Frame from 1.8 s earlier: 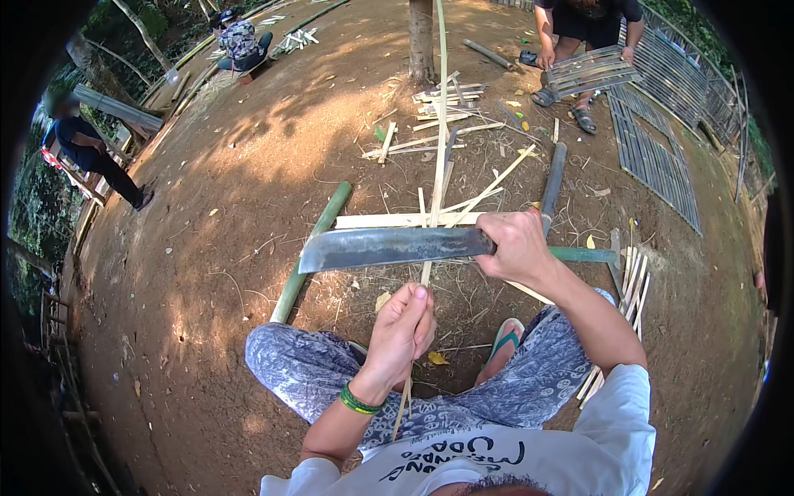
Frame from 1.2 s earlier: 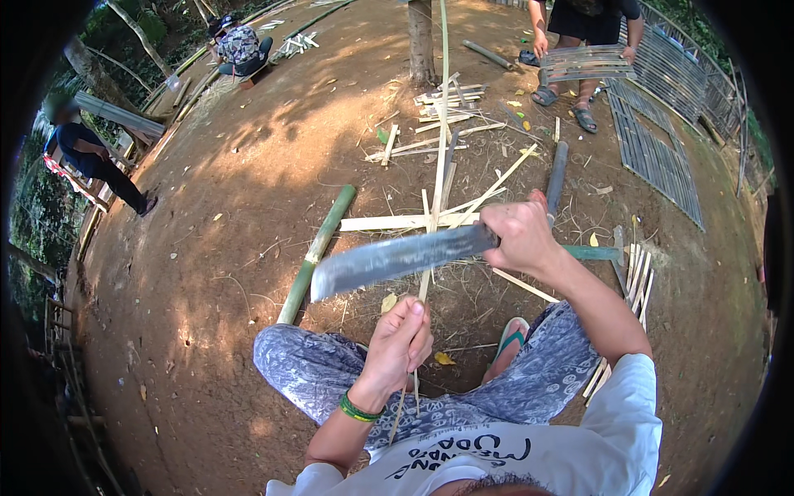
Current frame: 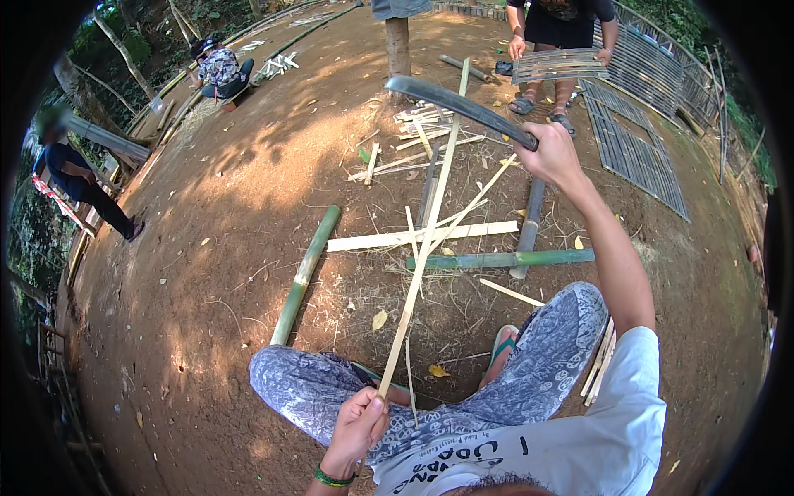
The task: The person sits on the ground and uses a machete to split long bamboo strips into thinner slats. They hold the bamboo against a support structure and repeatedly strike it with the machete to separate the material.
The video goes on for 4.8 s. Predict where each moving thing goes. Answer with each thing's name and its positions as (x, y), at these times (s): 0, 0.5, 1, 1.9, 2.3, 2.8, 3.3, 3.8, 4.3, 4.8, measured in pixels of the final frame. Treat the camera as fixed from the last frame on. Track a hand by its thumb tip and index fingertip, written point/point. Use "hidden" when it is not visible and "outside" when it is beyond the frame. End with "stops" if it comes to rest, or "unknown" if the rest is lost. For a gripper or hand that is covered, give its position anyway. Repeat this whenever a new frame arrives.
machete: (478, 113) (464, 139) (408, 301) (408, 231) (414, 223) (539, 86) (558, 196) (635, 335) (629, 338) (608, 321)
long bamboo strip, green on one side: (427, 242) (397, 247) (419, 266) (424, 252) (418, 236) (427, 259) (396, 271) (455, 297) (446, 324) (452, 322)
left hand: (377, 395)/(382, 409) (382, 346)/(401, 345) (417, 301)/(428, 321) (410, 303)/(422, 316) (405, 307)/(416, 319) (373, 380)/(382, 392) (396, 272)/(401, 277) (452, 301)/(434, 298) (448, 346)/(436, 338) (455, 341)/(448, 339)
right hand: (519, 144)/(525, 139) (488, 186)/(505, 194) (458, 294)/(461, 285) (466, 232)/(476, 228) (464, 210)/(471, 211) (536, 117)/(540, 116) (566, 224)/(572, 227) (538, 347)/(541, 347) stops

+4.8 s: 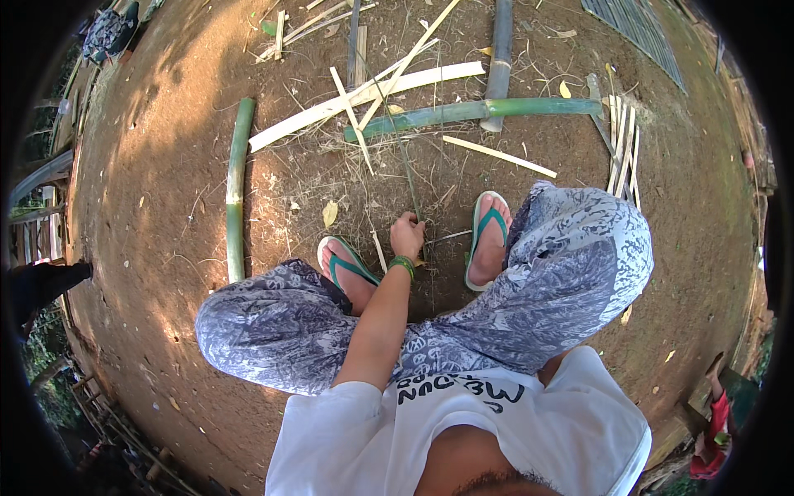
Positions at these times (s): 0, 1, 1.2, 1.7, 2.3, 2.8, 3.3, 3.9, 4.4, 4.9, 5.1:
machete: (611, 203) (546, 149) (501, 114) (507, 65) outside outside (367, 44) hidden outside (335, 13) (326, 48)
long bamboo strip, green on one side: (413, 198) (332, 156) (366, 156) (368, 138) (398, 111) (374, 62) (402, 43) (399, 59) (275, 102) (338, 76) (369, 56)
left hand: (422, 222)/(413, 220) (408, 164)/(405, 166) (437, 159)/(432, 162) (409, 151)/(411, 156) (359, 144)/(365, 150) (365, 51)/(374, 37) (392, 64)/(413, 54) (382, 112)/(395, 63) (279, 109)/(278, 85) (313, 45)/(319, 16) (348, 39)/(346, 3)
right hand: (519, 223)/(523, 223) (515, 182)/(518, 182) (492, 160)/(500, 160) (501, 126)/(511, 121) (541, 9)/(545, 6) (466, 27)/(478, 19) (460, 43)/(481, 26) unknown

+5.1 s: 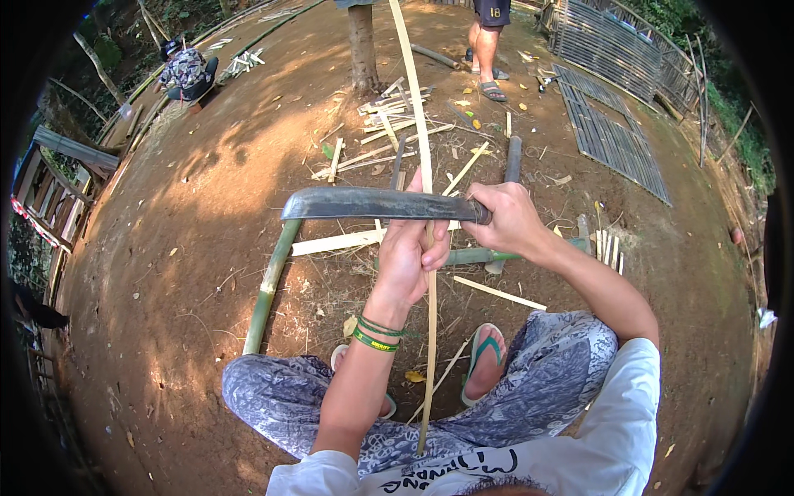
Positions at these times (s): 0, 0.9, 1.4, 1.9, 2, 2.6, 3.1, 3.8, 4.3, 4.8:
machete: (407, 206) (556, 32) (562, 204) (541, 307) stops
long bamboo strip, green on one side: (429, 217) (494, 241) (380, 202) (370, 218) (388, 216) (443, 208) (397, 227) (302, 189) (344, 241) (426, 211)
left hand: (421, 203)/(419, 171) (477, 262)/(492, 231) (362, 152)/(368, 140) (370, 212)/(372, 206) (389, 213)/(392, 207) (442, 233)/(445, 227) (401, 232)/(405, 226) (302, 170)/(309, 133) (323, 207)/(328, 200) (413, 154)/(410, 156)
right hand: (468, 219)/(477, 210) (573, 70)/(583, 77) (563, 236)/(570, 245) (549, 325)/(558, 328) (551, 304)/(559, 304) (450, 144)/(456, 153) (448, 184)/(452, 165) (409, 225)/(399, 241) (529, 283)/(531, 278) (489, 289)/(481, 257)

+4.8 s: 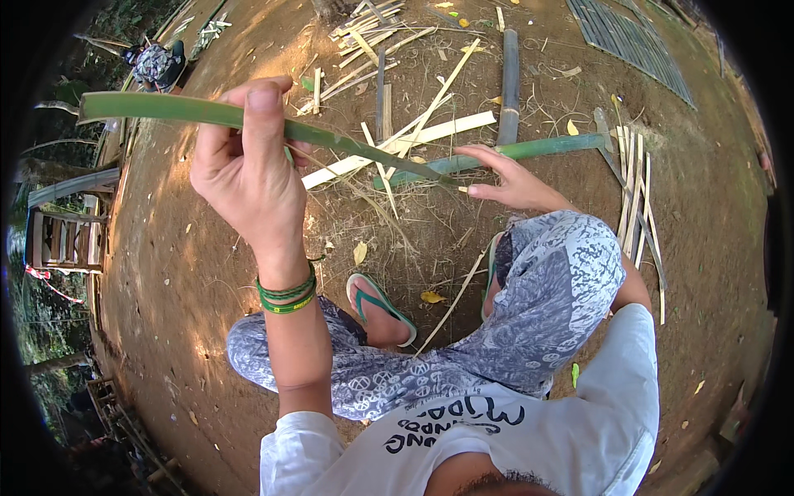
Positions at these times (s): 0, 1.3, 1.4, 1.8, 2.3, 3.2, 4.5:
machete: (549, 207) (549, 207) (549, 207) (549, 207) (558, 209) (390, 193) (402, 41)
long bamboo strip, green on one side: (304, 133) (482, 161) (476, 164) (364, 157) (412, 204) (372, 163) (410, 148)
left hand: (256, 86)/(276, 84) (408, 222)/(410, 212) (405, 223)/(410, 221) (353, 208)/(371, 201) (403, 239)/(413, 229) (388, 217)/(384, 194) (392, 319)/(394, 275)
right hand: (472, 195)/(462, 160) (511, 140)/(519, 129) (534, 137)/(542, 111) (558, 271)/(568, 264) (552, 271)/(560, 271) (447, 213)/(468, 180) (457, 81)/(488, 65)

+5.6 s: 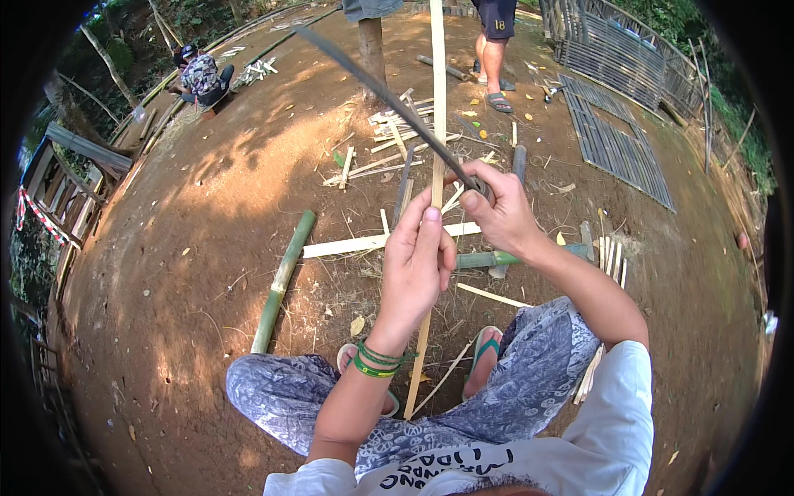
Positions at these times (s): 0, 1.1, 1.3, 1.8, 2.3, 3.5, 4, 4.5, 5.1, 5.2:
machete: (416, 124) (404, 222) (403, 231) (403, 240) (413, 194) (490, 48) (524, 58) (492, 81) (343, 288) (344, 272)
long bamboo strip, green on one side: (437, 205) (429, 196) (425, 201) (423, 205) (434, 219) (423, 260) (417, 293) (386, 266) (381, 228) (383, 229)
left hand: (433, 214)/(437, 185) (413, 248)/(439, 246) (408, 257)/(435, 252) (400, 275)/(426, 252) (411, 306)/(421, 264) (384, 381)/(381, 350) (379, 363)/(401, 377) (378, 338)/(388, 342) (370, 255)/(390, 260) (373, 258)/(395, 272)
right hand: (450, 197)/(456, 189) (453, 241)/(483, 212) (452, 245)/(481, 213) (452, 247)/(482, 208) (471, 207)/(498, 183) (477, 100)/(476, 104) (490, 102)/(486, 103) (475, 147)/(468, 119) (398, 310)/(394, 231) (399, 302)/(398, 224)

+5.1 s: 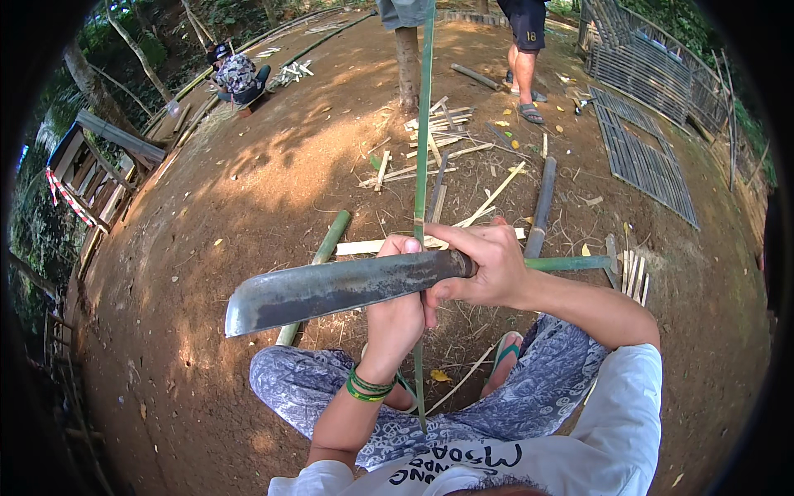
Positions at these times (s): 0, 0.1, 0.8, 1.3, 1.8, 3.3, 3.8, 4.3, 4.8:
machete: (378, 279) (381, 265) (455, 138) (519, 34) outside (561, 115) (470, 127) (430, 204) (443, 172)
long bamboo strip, green on one side: (419, 223) (421, 224) (466, 232) (478, 247) (465, 233) (440, 222) (445, 167) (458, 201) (465, 212)
left hand: (409, 246)/(426, 252) (412, 248)/(429, 262) (430, 313)/(441, 336) (423, 352)/(431, 371) (417, 341)/(430, 357) (388, 263)/(390, 237) (448, 187)/(444, 155) (453, 224)/(456, 181) (452, 251)/(454, 206)
right hand: (430, 296)/(430, 227) (432, 289)/(434, 222) (504, 189)/(498, 132) (554, 100)/(537, 74) (595, 19)/(571, 26) (523, 144)/(533, 157) (513, 187)/(513, 146) (473, 240)/(488, 172) (489, 218)/(500, 159)

